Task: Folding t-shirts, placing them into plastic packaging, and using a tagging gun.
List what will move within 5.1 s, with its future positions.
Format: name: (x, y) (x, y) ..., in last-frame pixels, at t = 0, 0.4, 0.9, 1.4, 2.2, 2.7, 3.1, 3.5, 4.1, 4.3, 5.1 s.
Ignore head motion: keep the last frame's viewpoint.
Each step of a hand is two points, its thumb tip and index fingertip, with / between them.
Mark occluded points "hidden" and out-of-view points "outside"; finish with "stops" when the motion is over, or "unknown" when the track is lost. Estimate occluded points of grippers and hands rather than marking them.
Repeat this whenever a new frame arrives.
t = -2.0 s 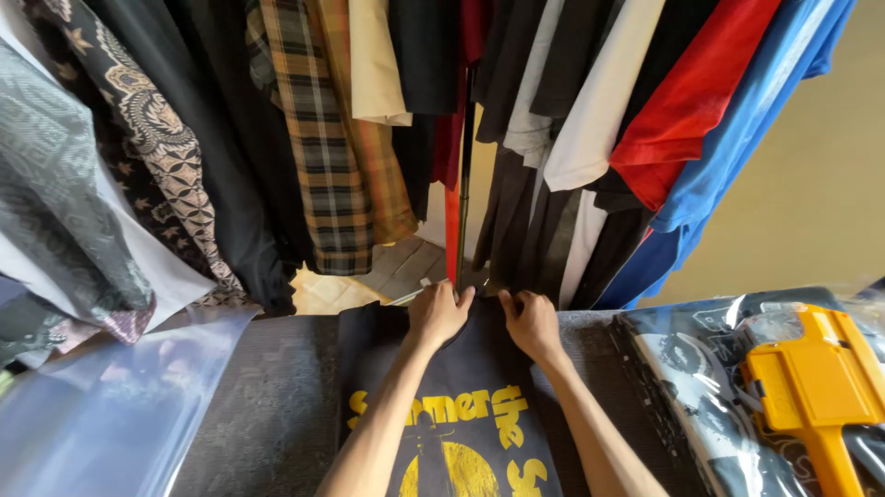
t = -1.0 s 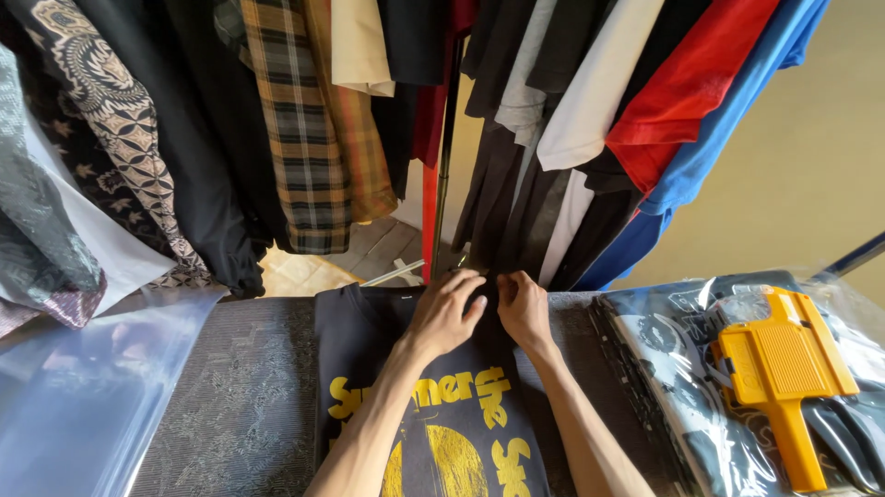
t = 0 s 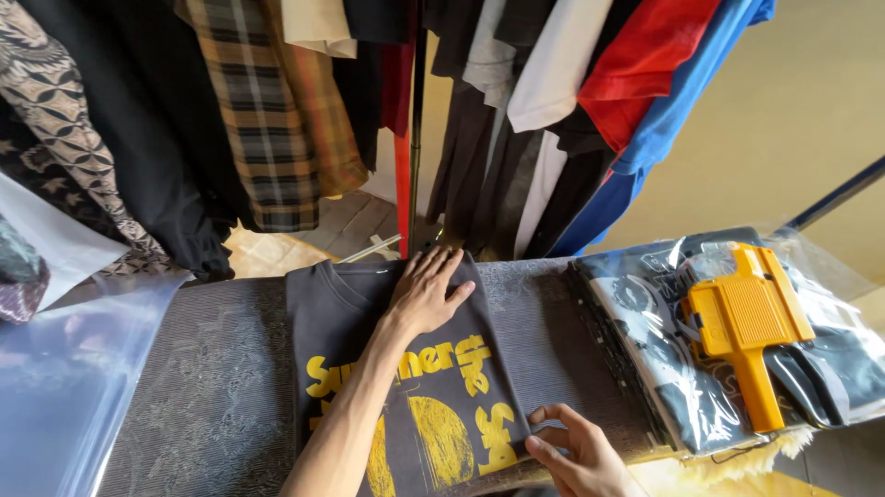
left hand: (472, 283)/(457, 245) (471, 284)/(456, 247) (470, 281)/(455, 246) (469, 280)/(454, 247) (468, 281)/(451, 246) (468, 281)/(452, 246) (521, 313)/(509, 312) (524, 433)/(511, 421) (522, 443)/(499, 425) (514, 432)/(503, 423) (508, 433)/(512, 421)
right hand: (532, 437)/(532, 427) (532, 450)/(545, 434) (535, 450)/(547, 434) (539, 446)/(527, 443) (523, 440)/(519, 447) (541, 438)/(535, 433) (525, 467)/(530, 453) (525, 456)/(516, 437) (521, 451)/(511, 442) (522, 448)/(510, 444) (517, 458)/(523, 445)

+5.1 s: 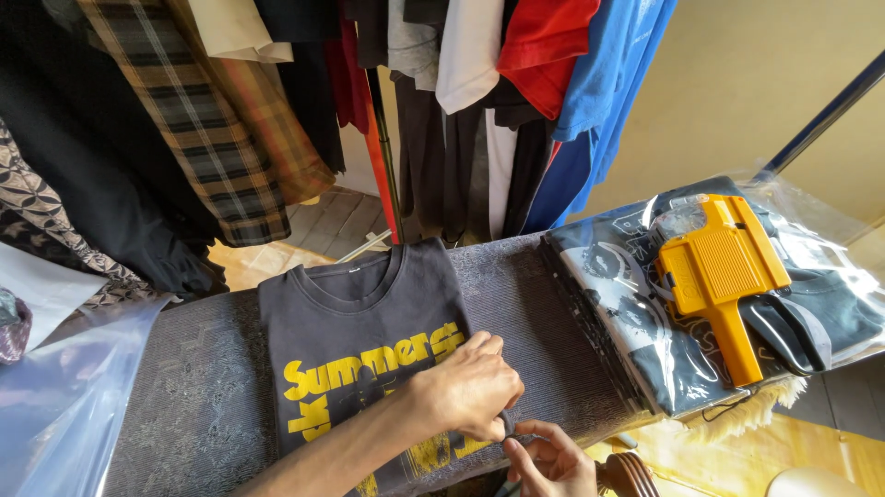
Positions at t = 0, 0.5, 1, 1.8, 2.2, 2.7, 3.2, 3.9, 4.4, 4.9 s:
left hand: (491, 421)/(494, 408) (505, 429)/(505, 423) (492, 402)/(496, 402) (485, 400)/(498, 400) (485, 357)/(488, 333) (478, 334)/(453, 267) (482, 329)/(459, 272) (478, 302)/(454, 252) (481, 302)/(459, 251) (440, 276)/(436, 257)
right hand: (510, 444)/(516, 430) (511, 433)/(505, 427) (511, 430)/(506, 427) (507, 426)/(503, 431) (515, 437)/(510, 434) (546, 418)/(540, 406) (466, 443)/(474, 388) (474, 444)/(489, 397) (460, 460)/(479, 400) (487, 430)/(488, 399)

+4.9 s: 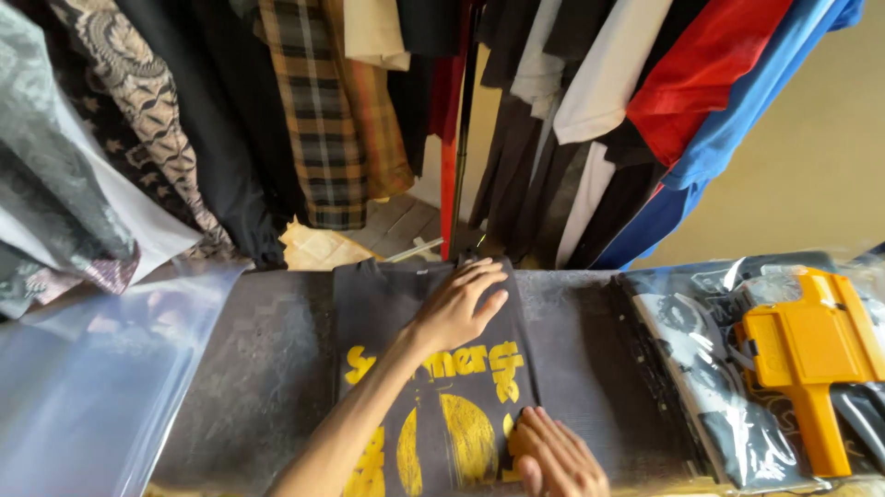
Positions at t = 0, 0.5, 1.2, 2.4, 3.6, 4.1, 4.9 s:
left hand: (503, 291)/(498, 271) (403, 476)/(375, 388) (335, 486)/(323, 485) (335, 473)/(324, 476) (334, 342)/(334, 358) (336, 292)/(330, 308) (340, 309)/(337, 328)
right hand: (525, 453)/(528, 422) (419, 464)/(413, 399) (395, 428)/(389, 399) (308, 427)/(318, 402) (332, 275)/(339, 255) (335, 264)/(343, 257) (334, 267)/(342, 262)

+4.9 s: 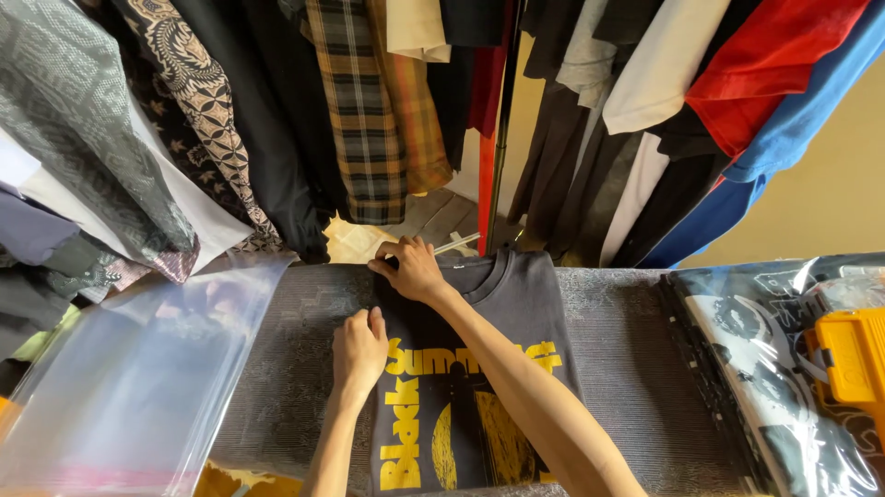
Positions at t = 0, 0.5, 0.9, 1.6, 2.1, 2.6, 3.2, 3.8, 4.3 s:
clear plastic bag: hidden hidden hidden hidden hidden hidden hidden (166, 381) (244, 369)
left hand: (377, 308)/(374, 326) (376, 350)/(375, 388) (372, 398)/(368, 424) (364, 382)/(352, 406) (460, 376)/(419, 313) (461, 411)/(425, 348) (282, 426)/(277, 412) (154, 457)/(149, 449) (321, 398)/(317, 393)
right hand: (371, 266)/(379, 261) (369, 265)/(377, 260) (367, 264)/(375, 259) (423, 297)/(425, 268) (511, 286)/(526, 254) (511, 299)/(529, 260) (528, 398)/(529, 349) (560, 419)/(563, 360) outside/(487, 466)

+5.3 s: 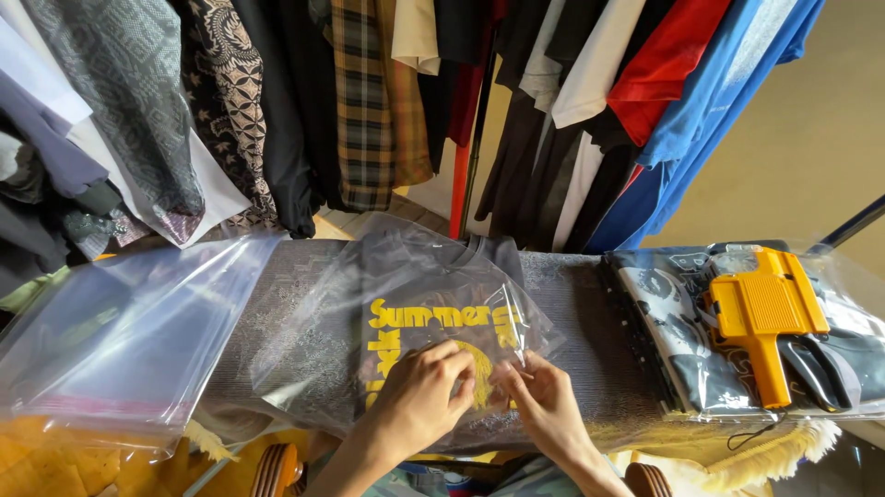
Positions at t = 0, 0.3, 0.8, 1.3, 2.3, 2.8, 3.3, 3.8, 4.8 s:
dark gray t-shirt with yellow print: (442, 331) (442, 331) (442, 331) (442, 331) (442, 331) (442, 331) (442, 331) (452, 325) (476, 317)
clear plastic bag: (408, 329) (400, 334) (397, 337) (399, 340) (435, 349) (377, 344) (320, 333) (263, 305) (292, 268)
left hand: (471, 380)/(464, 375) (442, 336)/(437, 338) (491, 371)/(483, 362) (490, 374)/(487, 351) (508, 406)/(523, 379) (444, 334)/(437, 325) (364, 297)/(352, 298) (320, 293)/(306, 287) (333, 290)/(324, 289)
right hand: (501, 371)/(489, 368) (515, 366)/(525, 367) (489, 401)/(495, 370) (498, 378)/(469, 353) (375, 321)/(413, 277) (408, 365)/(392, 335) (502, 305)/(491, 294) (407, 328)/(359, 319) (486, 284)/(441, 296)

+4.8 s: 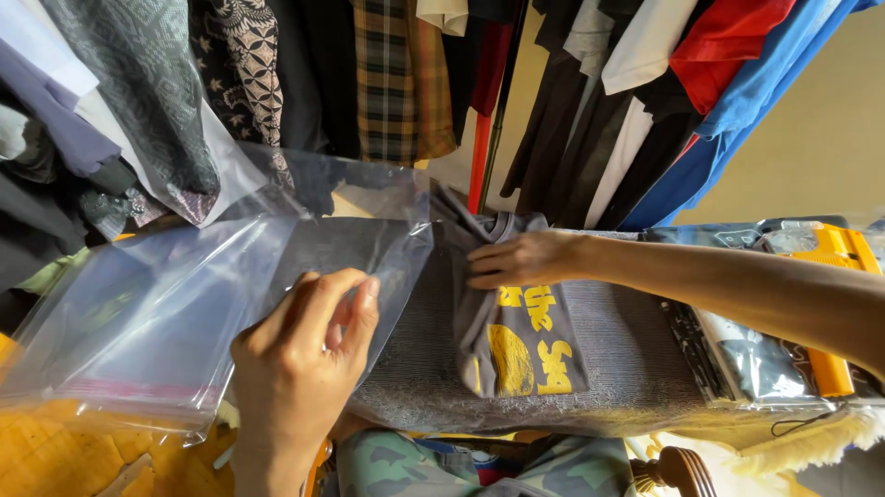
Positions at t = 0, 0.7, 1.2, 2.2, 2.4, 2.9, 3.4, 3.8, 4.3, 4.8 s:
dark gray t-shirt with yellow print: (509, 304) (530, 299) (533, 303) (582, 378) (585, 375) (557, 376) (540, 325) (575, 273) (596, 244) (597, 243)
clear plastic bag: (321, 262) (382, 251) (378, 243) (422, 267) (418, 271) (445, 259) (502, 215) (557, 206) (555, 190) (585, 175)
left hand: (366, 286)/(357, 284) (421, 289)/(410, 286) (437, 284)/(423, 285) (500, 191)/(469, 164) (500, 196)/(477, 176) (548, 214)/(528, 208) (659, 273)/(639, 256) (662, 360)/(674, 338) (575, 364)/(585, 339) (543, 337)/(505, 301)
right hand: (516, 266)/(469, 280) (578, 288)/(554, 295) (565, 298)/(552, 285) (640, 379)/(634, 361) (613, 375)/(614, 359) (565, 370)/(570, 363) (556, 311)/(564, 304) (584, 247)/(591, 239) (585, 246)/(597, 230) (608, 236)/(621, 218)

